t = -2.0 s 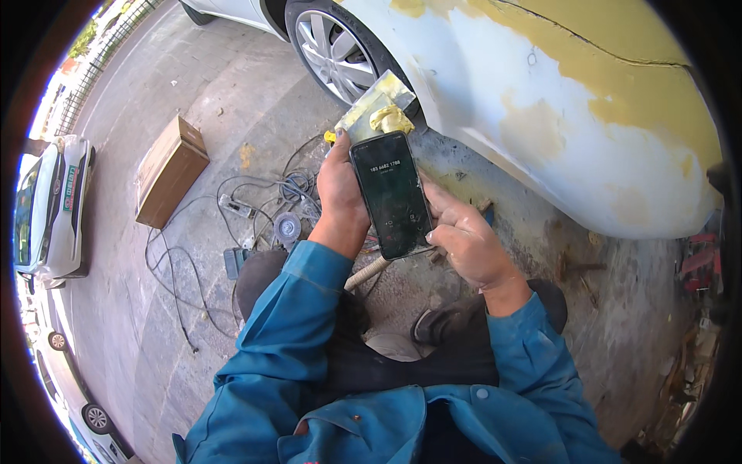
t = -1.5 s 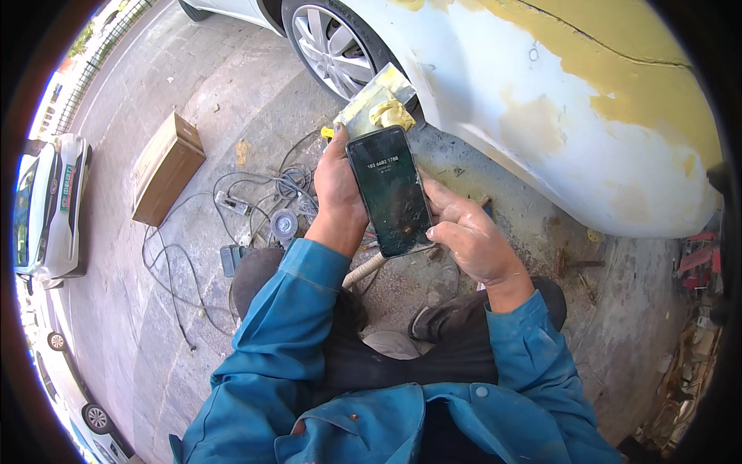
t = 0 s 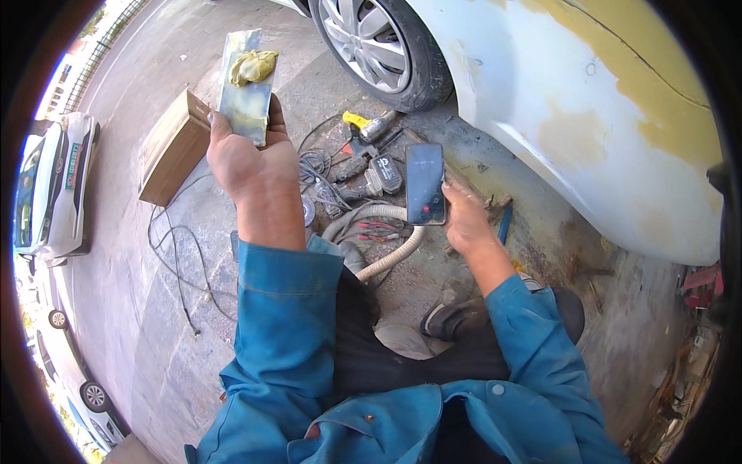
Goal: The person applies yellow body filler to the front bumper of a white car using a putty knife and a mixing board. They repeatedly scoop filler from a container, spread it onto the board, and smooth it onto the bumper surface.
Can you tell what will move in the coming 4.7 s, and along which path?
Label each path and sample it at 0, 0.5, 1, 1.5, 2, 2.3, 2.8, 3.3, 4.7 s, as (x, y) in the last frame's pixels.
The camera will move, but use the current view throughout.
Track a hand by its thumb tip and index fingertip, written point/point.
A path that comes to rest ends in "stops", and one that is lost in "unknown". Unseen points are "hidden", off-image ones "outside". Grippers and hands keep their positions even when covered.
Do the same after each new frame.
black smartphone: (425, 184) (387, 179) (395, 163) stops
metal scraper used as filler mixing board: (247, 99) (261, 110) (358, 97) (482, 203) (468, 170) (466, 170) (466, 165) (492, 174) (466, 169)
metal putty spreader: (241, 46) (264, 48) (378, 35) (520, 163) (535, 210) (551, 203) (506, 208) (504, 193) (521, 184)
left hand: (212, 117)/(231, 97) (221, 114)/(243, 102) (298, 90)/(328, 80) (449, 163)/(478, 166) (429, 139)/(457, 139) (431, 143)/(454, 143) (427, 141)/(454, 141) (479, 166)/(477, 179) (425, 144)/(456, 138)
right hand: (443, 184)/(430, 174) (399, 176)/(392, 174) (414, 128)/(399, 128) (566, 189)/(539, 161) (585, 201)/(550, 179) (562, 205)/(561, 177) (498, 231)/(483, 203) (509, 225)/(512, 189) (523, 215)/(529, 175)

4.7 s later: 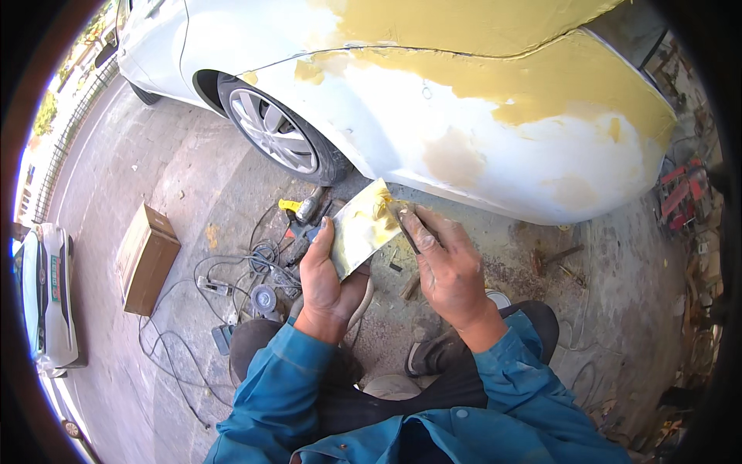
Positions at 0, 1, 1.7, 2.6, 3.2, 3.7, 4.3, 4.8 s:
metal scraper used as filler mixing board: (363, 227) (366, 224) (363, 215) (390, 232) (359, 211) (403, 243) (368, 232) (368, 212)
metal putty spreader: (405, 223) (456, 221) (426, 222) (441, 215) (389, 258) (442, 230) (490, 212) (431, 217)
left hand: (322, 220)/(347, 205) (319, 213)/(344, 201) (328, 224)/(347, 225) (344, 222)/(371, 212) (313, 222)/(336, 211) (387, 260)/(393, 232) (302, 234)/(339, 221) (315, 203)/(350, 190)
right hand: (422, 246)/(404, 214) (468, 219)/(460, 205) (438, 238)/(432, 216) (439, 242)/(438, 204) (402, 280)/(376, 263) (450, 246)/(442, 218) (498, 231)/(486, 194) (444, 251)/(439, 210)

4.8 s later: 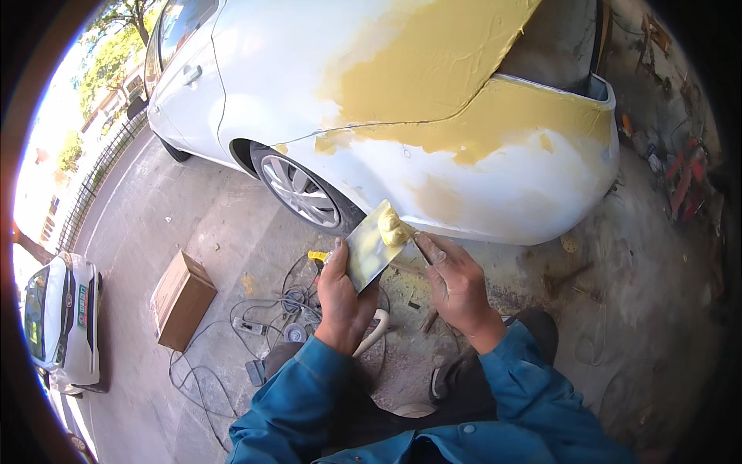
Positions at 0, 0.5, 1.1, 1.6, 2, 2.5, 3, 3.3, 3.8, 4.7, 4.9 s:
metal scraper used as filler mixing board: (374, 245) (370, 225) (387, 221) (400, 246) (384, 232) (401, 239) (405, 246) (392, 241) (379, 231) (394, 244) (397, 243)
metal putty spreader: (416, 241) (389, 266) (413, 268) (439, 244) (412, 260) (422, 249) (459, 211) (442, 234) (419, 247) (434, 249) (441, 231)
left hand: (335, 240)/(360, 230) (328, 232)/(355, 236) (356, 229)/(375, 220) (361, 241)/(384, 229) (344, 237)/(367, 228) (383, 254)/(391, 237) (363, 242)/(385, 231) (353, 239)/(375, 226) (345, 241)/(369, 241) (353, 241)/(375, 231) (356, 241)/(378, 233)
right hand: (431, 267)/(420, 235) (403, 292)/(378, 274) (433, 286)/(419, 263) (442, 260)/(437, 232) (416, 286)/(390, 269) (433, 261)/(425, 239) (464, 228)/(455, 207) (451, 255)/(442, 225) (433, 268)/(422, 243) (444, 264)/(438, 235) (448, 256)/(438, 225)

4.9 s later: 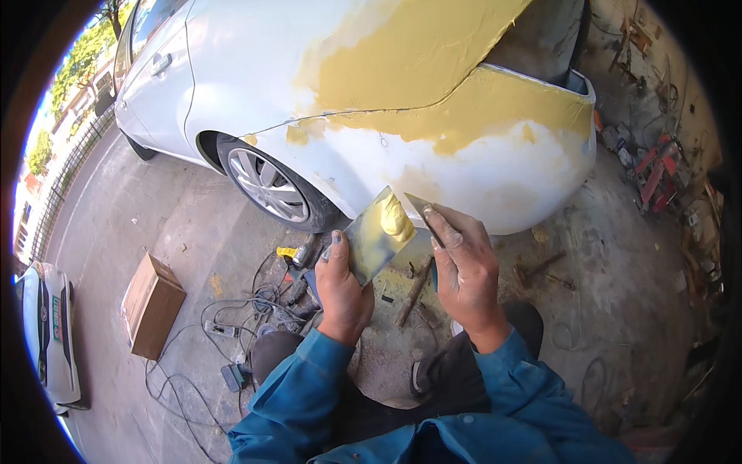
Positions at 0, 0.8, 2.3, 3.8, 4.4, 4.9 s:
metal scraper used as filler mixing board: (377, 235) (365, 231) (374, 230) (361, 233) (362, 227) (372, 232)
metal putty spreader: (425, 220) (380, 255) (422, 215) (405, 231) (377, 250) (421, 202)
right hand: (432, 246)/(422, 214) (401, 274)/(385, 251) (435, 222)/(426, 201) (416, 255)/(390, 229) (393, 269)/(374, 245) (429, 220)/(425, 184)

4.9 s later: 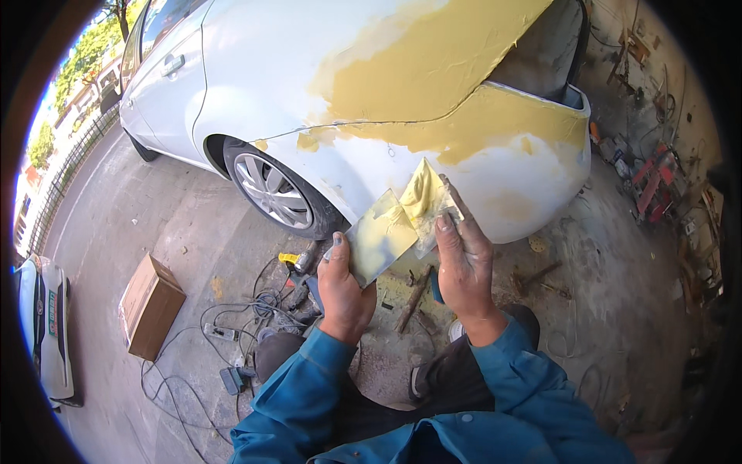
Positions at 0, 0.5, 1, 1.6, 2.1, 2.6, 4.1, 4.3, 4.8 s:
metal scraper used as filler mixing board: (379, 237) (376, 235) (364, 228) (358, 229) (372, 241) (361, 231) (384, 241) (374, 237) (351, 233)
metal putty spreader: (429, 208) (425, 220) (419, 233) (374, 286) (406, 229) (391, 246) (435, 243) (409, 261) (529, 129)
left hand: (334, 235)/(356, 223) (333, 237)/(356, 226) (328, 239)/(350, 237) (330, 239)/(347, 229) (332, 237)/(356, 223) (323, 237)/(347, 225) (344, 239)/(367, 228) (335, 241)/(358, 231) (314, 235)/(331, 225)
right hand: (436, 224)/(433, 192) (432, 248)/(417, 218) (424, 248)/(416, 228) (401, 288)/(387, 268) (409, 246)/(407, 216) (396, 273)/(371, 255) (440, 259)/(426, 233) (411, 287)/(388, 274) (508, 144)/(496, 116)

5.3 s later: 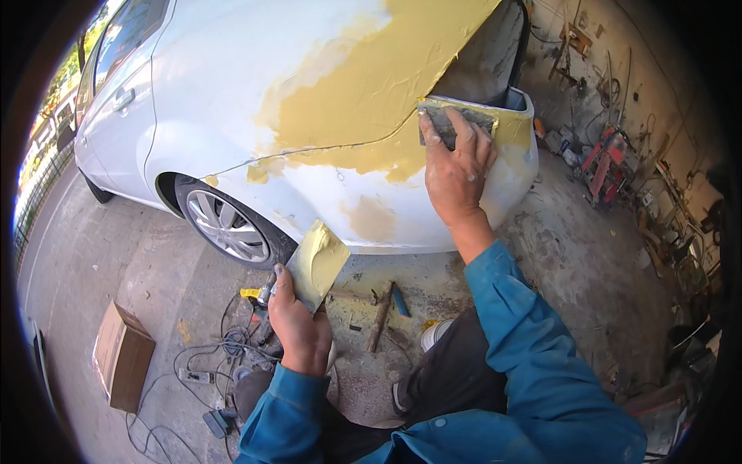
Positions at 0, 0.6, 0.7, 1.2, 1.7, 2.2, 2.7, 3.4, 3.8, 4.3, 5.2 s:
metal scraper used as filler mixing board: (315, 266) (321, 264) (321, 264) (327, 264) (322, 260) (342, 265) (335, 260) (287, 257) stops
metal putty spreader: (457, 126) (452, 140) (450, 145) (460, 136) (435, 172) (379, 245) (390, 251) (394, 170) (388, 160) (384, 184) (368, 175)
left hand: (278, 269)/(295, 254) (281, 265)/(302, 254) (282, 265)/(300, 253) (286, 264)/(304, 254) (281, 262)/(302, 250) (303, 264)/(322, 249) (298, 264)/(317, 253) (256, 265)/(269, 253) stops
right hand: (433, 144)/(420, 121) (428, 158)/(416, 136) (427, 163)/(415, 141) (433, 152)/(424, 128) (411, 185)/(400, 165) (383, 258)/(377, 226) (402, 270)/(383, 245) (387, 192)/(361, 174) (375, 180)/(358, 164) (376, 201)/(352, 184) (357, 195)/(335, 182)

